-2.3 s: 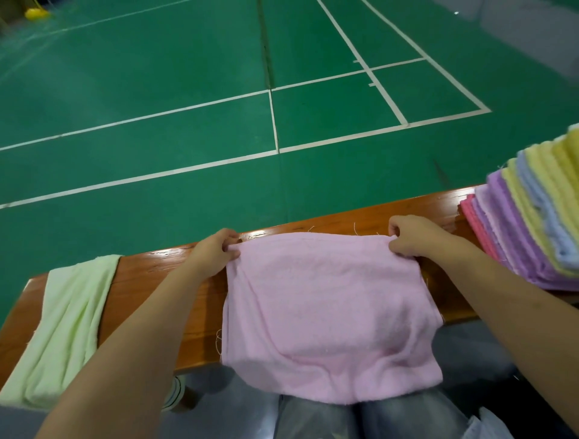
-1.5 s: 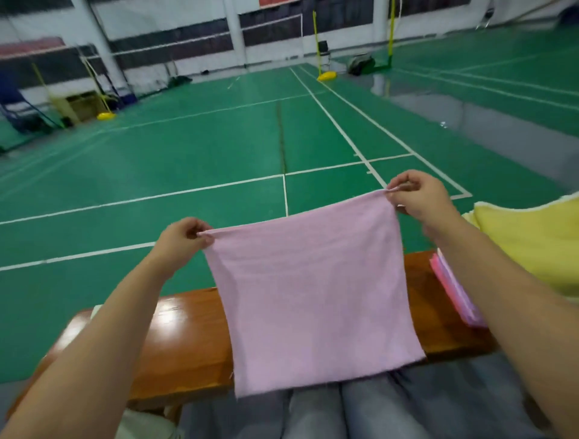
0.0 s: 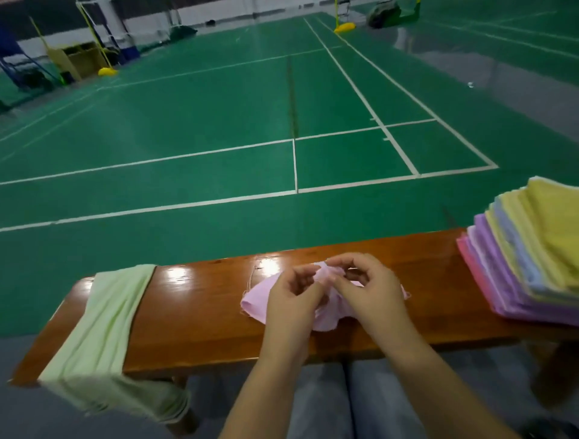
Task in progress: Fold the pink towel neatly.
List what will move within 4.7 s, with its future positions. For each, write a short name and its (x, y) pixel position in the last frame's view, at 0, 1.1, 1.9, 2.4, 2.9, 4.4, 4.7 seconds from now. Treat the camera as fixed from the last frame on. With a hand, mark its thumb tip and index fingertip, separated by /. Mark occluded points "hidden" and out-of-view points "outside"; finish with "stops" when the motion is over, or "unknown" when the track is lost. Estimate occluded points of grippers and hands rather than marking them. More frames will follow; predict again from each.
pink towel: (324, 303) (311, 289) (328, 284) (326, 224) (347, 260) (329, 293) (327, 292)
left hand: (329, 273)/(327, 269) (326, 295)/(326, 263) (287, 264)/(294, 260) (259, 151)/(249, 149) (268, 165)/(256, 170) (295, 260)/(290, 266) (292, 254)/(289, 254)
right hand: (327, 272)/(326, 263) (332, 281)/(338, 274) (370, 242)/(373, 232) (395, 124)/(400, 113) (391, 137)/(394, 126) (359, 249)/(359, 244) (350, 248)/(353, 241)

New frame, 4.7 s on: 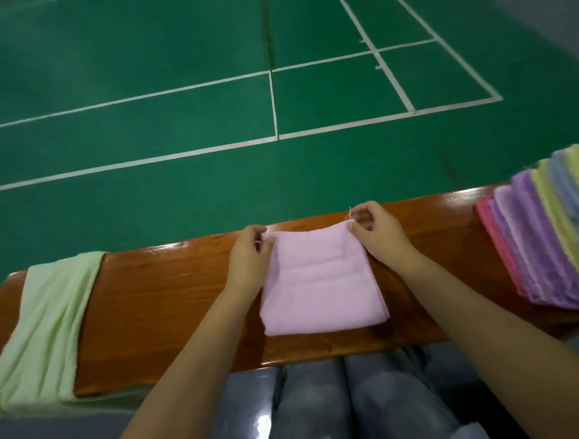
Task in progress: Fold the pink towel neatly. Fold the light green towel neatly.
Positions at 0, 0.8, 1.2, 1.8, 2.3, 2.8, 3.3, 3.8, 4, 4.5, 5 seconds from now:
pink towel: (319, 282) (340, 306) (408, 304) hidden outside outside outside stops
light green striped towel: (47, 333) (47, 333) (47, 333) (47, 333) (47, 333) (47, 333) (47, 333) (47, 333) (47, 333) (49, 352) (122, 358)
left hand: (273, 235)/(270, 234) (303, 297)/(296, 311) (331, 266)/(330, 263) outside outside outside outside/(546, 166) (235, 286)/(227, 283) (108, 356)/(95, 349) (72, 352)/(49, 351) (130, 261)/(105, 235)
right hand: (347, 223)/(350, 214) (374, 299)/(380, 299) (463, 282)/(447, 279) outside outside outside outside (283, 297)/(286, 265) (207, 341)/(213, 312) (208, 330)/(216, 307) (222, 268)/(216, 210)

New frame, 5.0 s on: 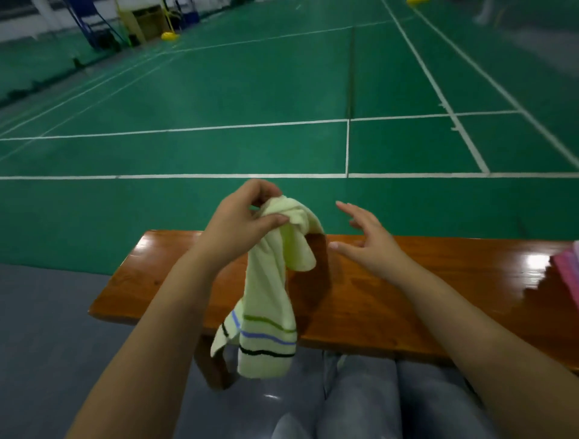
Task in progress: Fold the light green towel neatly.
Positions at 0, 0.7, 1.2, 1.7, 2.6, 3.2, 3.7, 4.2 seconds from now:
light green striped towel: (270, 276) (403, 237) (397, 248) (383, 247) (393, 252) (413, 257) (428, 278) (428, 268)
left hand: (288, 216)/(282, 195) (361, 211)/(358, 189) (353, 339)/(367, 324) (288, 274)/(296, 243) (304, 243)/(303, 249) (277, 120)/(280, 134) (403, 255)/(413, 259) (411, 301)/(426, 295)
right hand: (330, 244)/(335, 201) (444, 214)/(445, 202) (401, 289)/(399, 276) (449, 229)/(442, 228) (441, 233)/(450, 232) outside/(566, 102) (436, 240)/(423, 241) (417, 288)/(409, 271)

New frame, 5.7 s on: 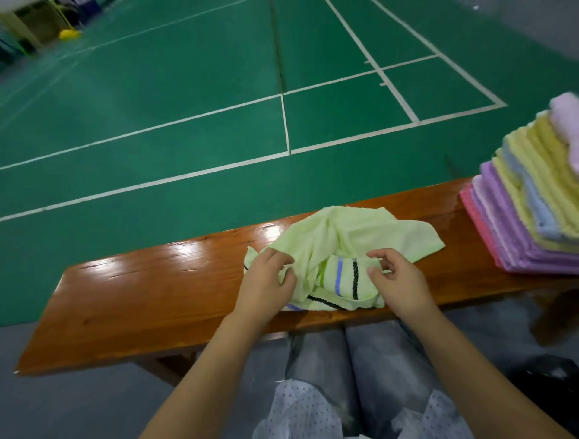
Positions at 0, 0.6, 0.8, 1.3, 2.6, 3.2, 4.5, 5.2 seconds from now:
light green striped towel: (337, 253) (341, 254) (339, 253) (340, 255) (310, 192) (305, 165) (305, 259) (311, 296)
left hand: (291, 265)/(292, 253) (286, 254)/(286, 245) (292, 257)/(297, 255) (307, 252)/(298, 252) (158, 154)/(173, 152) (109, 100)/(94, 56) (183, 177)/(189, 183) (313, 250)/(316, 253)
right hand: (369, 266)/(367, 254) (380, 263)/(375, 256) (381, 266)/(378, 254) (384, 270)/(379, 257) (438, 66)/(422, 65) outside (381, 136)/(379, 130) (312, 244)/(314, 237)

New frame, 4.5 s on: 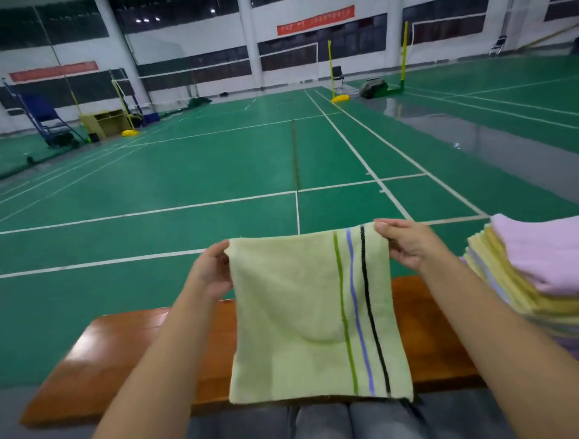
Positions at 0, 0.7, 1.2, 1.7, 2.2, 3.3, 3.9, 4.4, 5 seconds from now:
light green striped towel: (317, 315) (320, 341) (319, 344) (318, 336) (323, 342) (335, 253) (330, 240) (321, 209) (339, 366)
left hand: (234, 243)/(238, 247) (323, 306)/(326, 309) (314, 333)/(326, 309) (290, 270)/(294, 264) (266, 307)/(283, 300) (277, 205)/(257, 196) (259, 173)/(261, 156) (276, 184)/(264, 177) (307, 424)/(299, 406)
right hand: (374, 228)/(372, 224) (323, 301)/(325, 296) (326, 312)/(322, 295) (334, 302)/(326, 298) (337, 305)/(331, 301) (357, 165)/(354, 157) (375, 150)/(375, 142) (360, 160)/(360, 153) (391, 397)/(385, 391)

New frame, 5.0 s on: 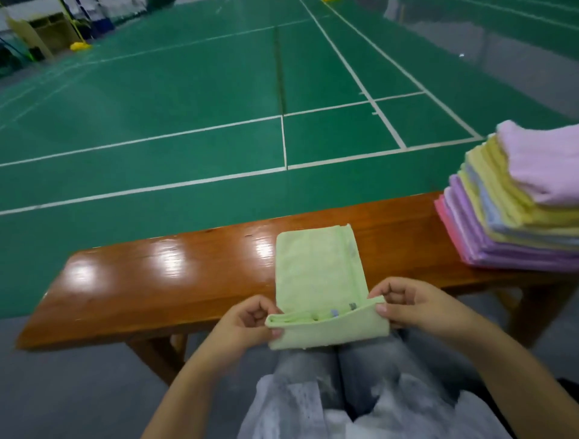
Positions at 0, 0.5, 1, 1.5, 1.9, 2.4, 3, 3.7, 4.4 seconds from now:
light green striped towel: (321, 285) (319, 258) (320, 263) (341, 272) (545, 198) outside outside outside outside
left hand: (289, 337)/(281, 322) (284, 225)/(282, 224) (295, 254)/(286, 263) (307, 247)/(306, 244) (448, 177)/(449, 169) outside outside (514, 153)/(466, 189) (505, 172)/(498, 214)
right hand: (372, 309)/(366, 305) (344, 213)/(344, 210) (345, 258)/(367, 251) (371, 266)/(371, 265) outside outside outside (532, 245)/(534, 175) (520, 254)/(545, 173)

